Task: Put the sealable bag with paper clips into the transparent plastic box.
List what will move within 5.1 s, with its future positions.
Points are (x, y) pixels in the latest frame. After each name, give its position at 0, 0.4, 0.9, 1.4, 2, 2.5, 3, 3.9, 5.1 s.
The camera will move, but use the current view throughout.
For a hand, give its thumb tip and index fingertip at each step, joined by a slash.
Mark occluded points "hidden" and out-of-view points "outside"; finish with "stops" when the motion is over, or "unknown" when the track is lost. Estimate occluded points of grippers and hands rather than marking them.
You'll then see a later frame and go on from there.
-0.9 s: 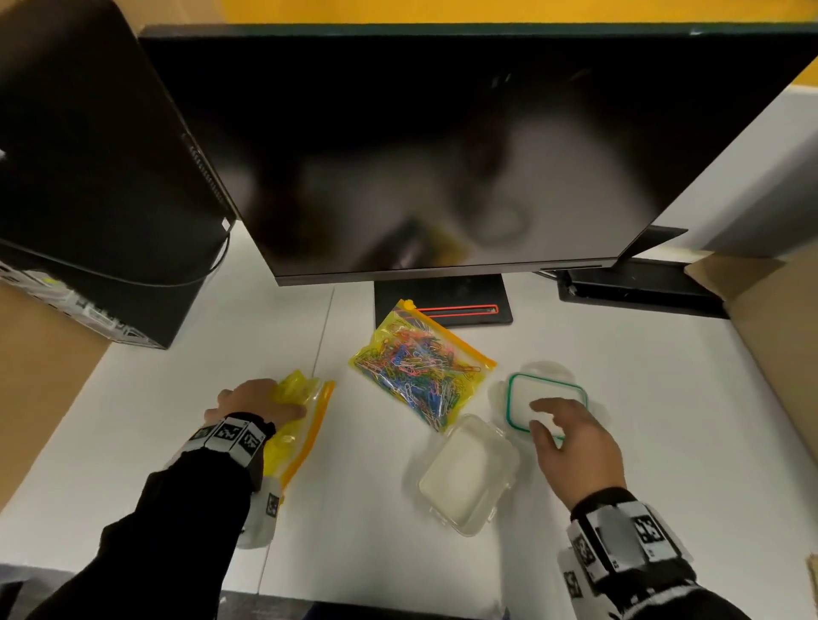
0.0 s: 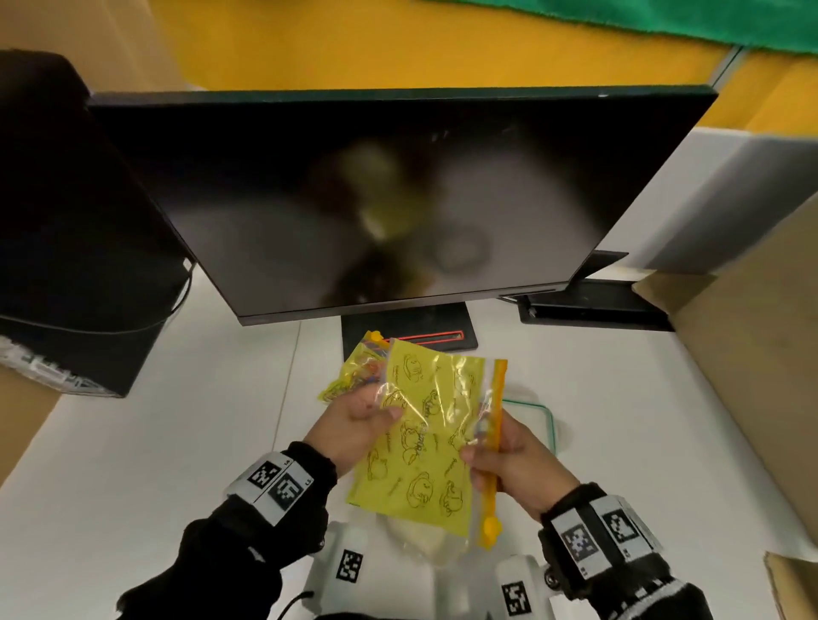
empty yellow zip bag: (428, 437) (437, 474) (447, 471) (456, 494) (434, 512) (443, 509) hidden hidden hidden
clear lid with green seal: (530, 422) (530, 422) (530, 422) (530, 422) (513, 426) (527, 450) (481, 506) (462, 485) (457, 485)
transparent plastic box: (426, 537) (426, 537) (426, 537) (426, 537) (446, 509) (457, 506) (464, 509) (456, 489) (449, 491)
left hand: (404, 410)/(409, 409) (385, 430)/(424, 439) (378, 437)/(427, 396) (449, 465)/(447, 466) (432, 492)/(428, 475) (416, 473)/(422, 467) (431, 470)/(428, 464) (444, 454)/(432, 443) (438, 475)/(420, 460)
right hand: (462, 453)/(459, 418) (496, 438)/(498, 437) (483, 449)/(472, 406) (455, 450)/(453, 446) (512, 448)/(505, 430) (516, 481)/(514, 459) (508, 511)/(499, 483) (486, 488)/(506, 493) (482, 474)/(489, 500)

